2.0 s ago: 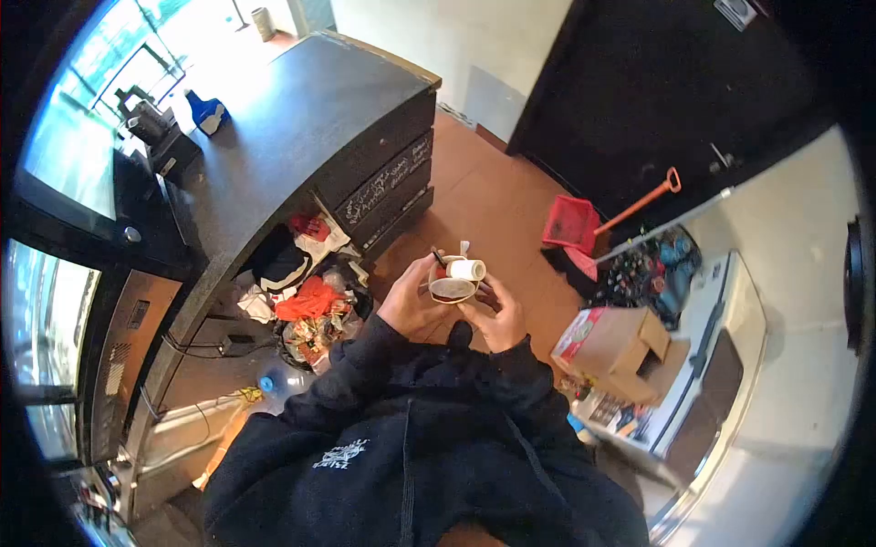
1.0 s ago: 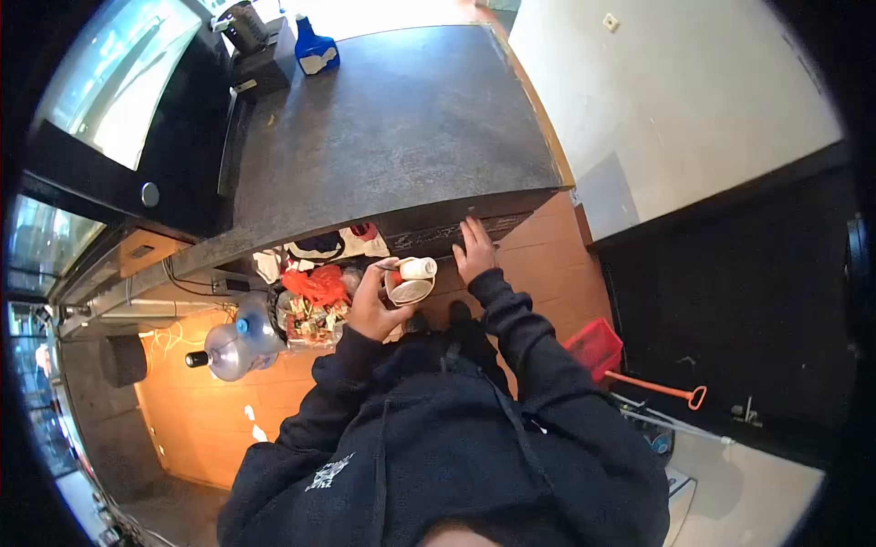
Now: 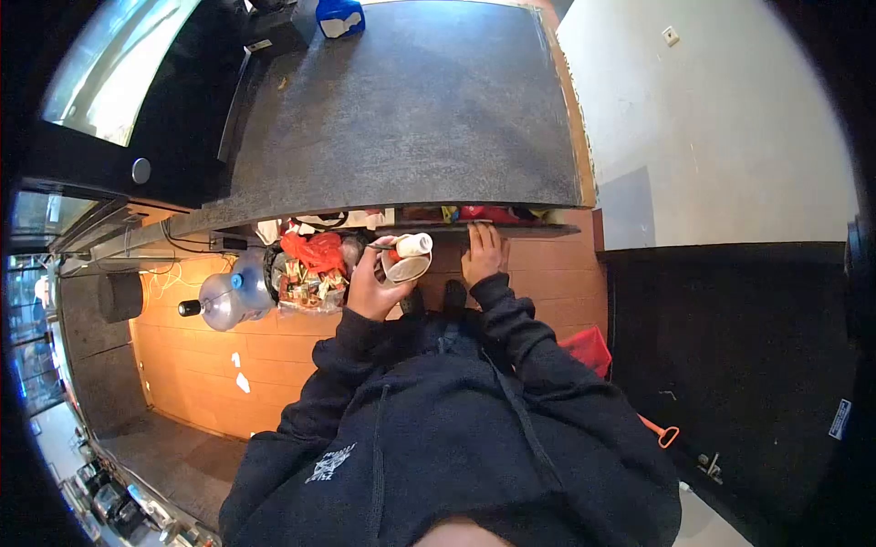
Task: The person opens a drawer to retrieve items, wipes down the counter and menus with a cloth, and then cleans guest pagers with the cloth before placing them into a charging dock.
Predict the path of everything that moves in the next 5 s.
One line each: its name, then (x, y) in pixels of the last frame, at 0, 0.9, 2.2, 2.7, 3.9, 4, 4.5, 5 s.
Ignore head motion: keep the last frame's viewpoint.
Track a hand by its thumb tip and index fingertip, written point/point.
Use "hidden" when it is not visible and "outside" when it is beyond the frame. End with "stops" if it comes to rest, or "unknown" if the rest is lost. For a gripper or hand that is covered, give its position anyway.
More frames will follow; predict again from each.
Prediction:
paper cup with small items inside: (405, 260) (442, 260) (448, 266) (446, 214) (446, 214) (446, 214) hidden hidden
dark wooden drawer: (479, 227) (481, 274) (486, 273) (480, 238) (480, 223) (481, 223) (479, 216) (456, 207)
left hand: (415, 281)/(393, 238) (423, 262)/(400, 249) (430, 269)/(427, 258) (417, 261)/(413, 255) (438, 244)/(435, 211) (435, 244)/(427, 222) (413, 225)/(412, 223) (416, 245)/(411, 242)
right hand: (469, 250)/(472, 223) (448, 281)/(455, 249) (494, 295)/(502, 280) (491, 248)/(503, 252) (458, 239)/(457, 208) (469, 240)/(477, 220) (507, 223)/(518, 225) (485, 219)/(490, 219)

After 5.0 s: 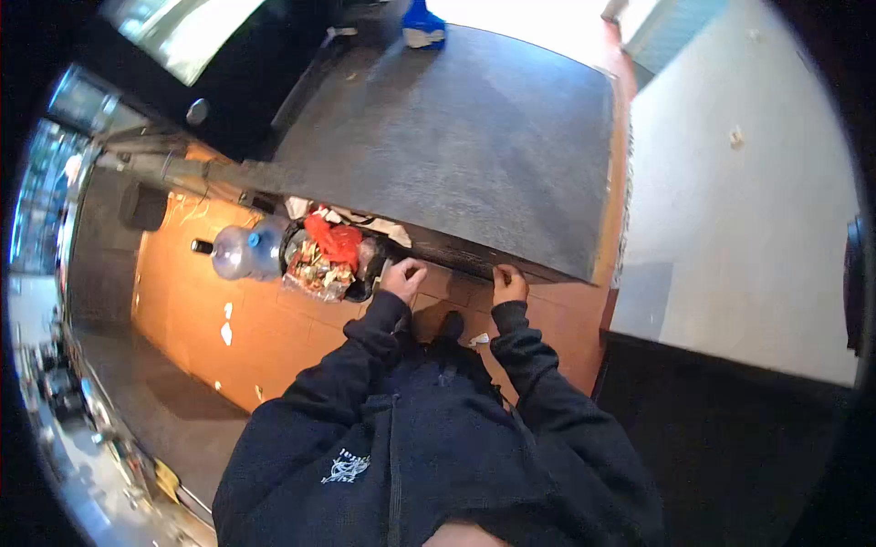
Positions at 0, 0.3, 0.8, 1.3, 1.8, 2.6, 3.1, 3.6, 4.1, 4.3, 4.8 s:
left hand: (424, 269)/(421, 265) (348, 318)/(350, 318) (240, 426)/(246, 421) (210, 451)/(216, 447) (141, 388)/(148, 388) (96, 328)/(100, 326) (85, 284)/(87, 283) (78, 252)/(80, 250) (76, 228)/(78, 227) (77, 218)/(79, 217) (77, 200)/(76, 204)
right hand: (496, 266)/(502, 267) (415, 287)/(417, 285) (271, 363)/(273, 358) (204, 407)/(208, 406) (143, 354)/(147, 353) (99, 313)/(101, 312) (91, 273)/(92, 272) (79, 246)/(81, 245) (79, 225)/(81, 224) (80, 215)/(82, 215) (84, 179)/(84, 177)

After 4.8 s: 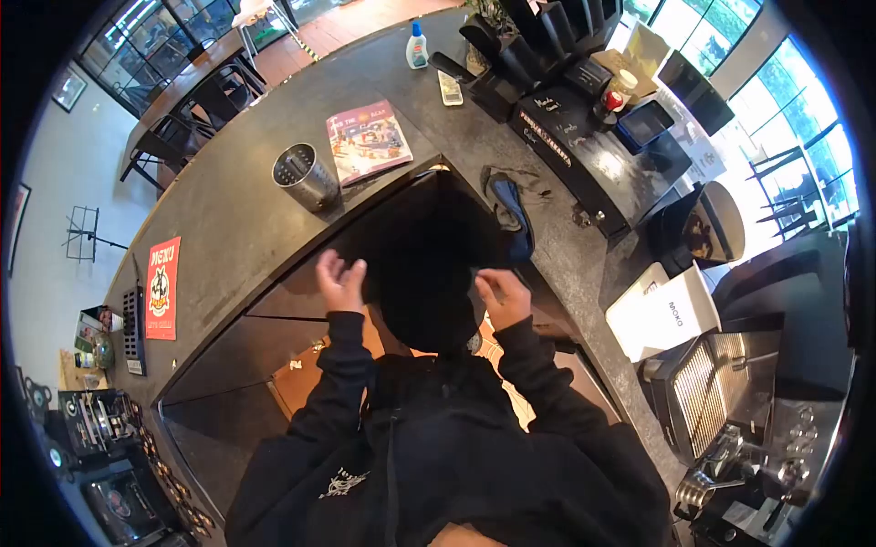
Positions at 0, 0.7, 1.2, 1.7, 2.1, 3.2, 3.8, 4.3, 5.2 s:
perforated metal utensil holder: (307, 178) (297, 162) (287, 157) stops
gray and blue cloth: (511, 211) (528, 209) (510, 189) (501, 136) (500, 132) (537, 162) (530, 123) stops
white remote control: (450, 88) (450, 88) (450, 88) (448, 83) (445, 83) (390, 144) (495, 138) (577, 132) (581, 115)
left hand: (360, 263)/(332, 250) (325, 174)/(287, 168) (332, 190)/(319, 179) (457, 107)/(452, 92) (455, 103)/(445, 100) (380, 172)/(365, 171) (477, 173)/(462, 160) (549, 128)/(571, 111) (506, 130)/(512, 121)
right hand: (481, 281)/(485, 273) (521, 222)/(533, 204) (504, 204)/(520, 192) (493, 151)/(506, 141) (493, 152)/(505, 140) (519, 187)/(531, 176) (494, 167)/(509, 155) (588, 154)/(605, 131) (564, 140)/(579, 133)

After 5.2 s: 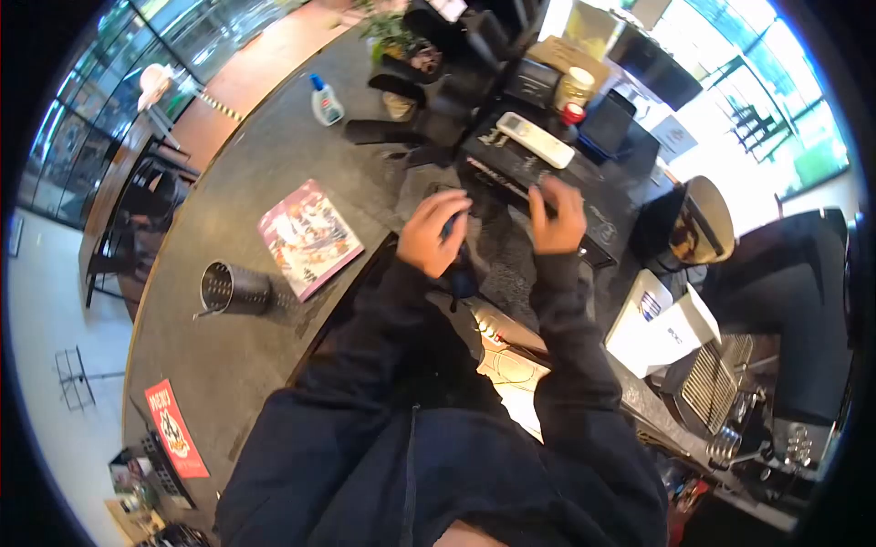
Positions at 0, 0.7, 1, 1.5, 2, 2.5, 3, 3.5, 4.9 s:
gray and blue cloth: (449, 235) (440, 222) (327, 259) (318, 230) (368, 289) (466, 232) (466, 245) stops
pink picture book: (309, 238) (361, 243) (361, 235) (361, 235) (361, 235) (362, 236) (377, 249) (598, 229) (593, 211)
left hand: (462, 216)/(465, 203) (347, 280)/(338, 256) (337, 285)/(318, 266) (332, 280)/(320, 264) (330, 275)/(317, 259) (343, 266)/(325, 251) (337, 298)/(330, 269) (559, 236)/(556, 205) (395, 221)/(393, 218)
right hand: (529, 197)/(546, 183) (453, 238)/(452, 221) (347, 279)/(333, 261) (328, 253)/(319, 239) (394, 307)/(373, 295) (482, 254)/(473, 235) (442, 323)/(456, 290) (590, 311)/(585, 302) (424, 248)/(425, 247)

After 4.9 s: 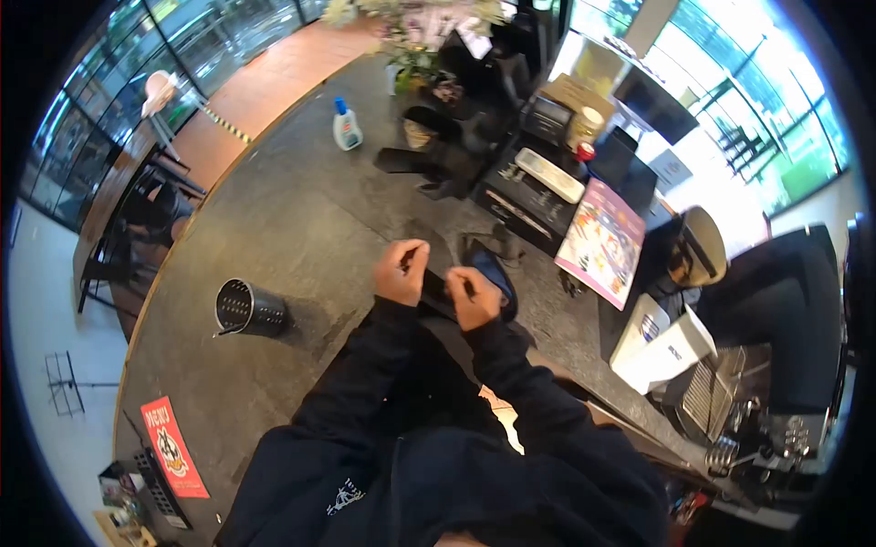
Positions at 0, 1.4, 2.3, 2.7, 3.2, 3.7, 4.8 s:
perforated metal utensil holder: (249, 309) (249, 309) (249, 309) (249, 309) (249, 309) (249, 309) (257, 279)
gray and blue cloth: (491, 268) (491, 268) (491, 268) (491, 268) (491, 268) (491, 268) (479, 250)
small white bottle with blue cap: (345, 126) (448, 140) (451, 169) (436, 172) stops
dark pen: hidden hidden (413, 184) (393, 203) (354, 241) (229, 306) (264, 276)
left hand: (425, 249)/(422, 247) (399, 146)/(405, 125) (427, 185)/(423, 178) (414, 174)/(409, 169) (345, 276)/(325, 258) (271, 346)/(223, 339) (279, 305)/(245, 281)
right hand: (452, 276)/(452, 275) (434, 156)/(441, 136) (459, 173)/(454, 159) (464, 184)/(454, 166) (368, 236)/(355, 226) (237, 302)/(236, 290) (479, 257)/(494, 245)

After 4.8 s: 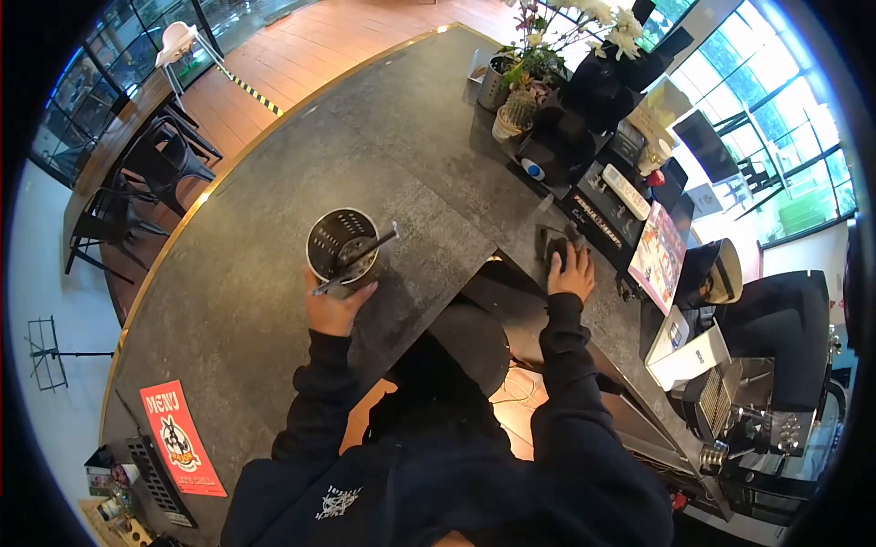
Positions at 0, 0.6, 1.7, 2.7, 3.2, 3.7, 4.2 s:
perforated metal utensil holder: (344, 252) (261, 283) (179, 325) (286, 173) (433, 164) stops
gray and blue cloth: (556, 249) (456, 152) (211, 247) (348, 218) (392, 273) (430, 243) (381, 310)
dark pen: (368, 249) (268, 256) (149, 312) (332, 181) (444, 134) stops
left hand: (375, 285)/(328, 252) (298, 295)/(252, 282) (206, 329)/(172, 336) (313, 194)/(274, 182) (443, 198)/(408, 150) (236, 445)/(225, 438) (250, 486)/(238, 479)
right hand: (558, 255)/(573, 246) (450, 163)/(457, 148) (224, 252)/(213, 245) (357, 237)/(348, 220) (390, 307)/(383, 286) (426, 258)/(432, 242) (390, 327)/(388, 310)

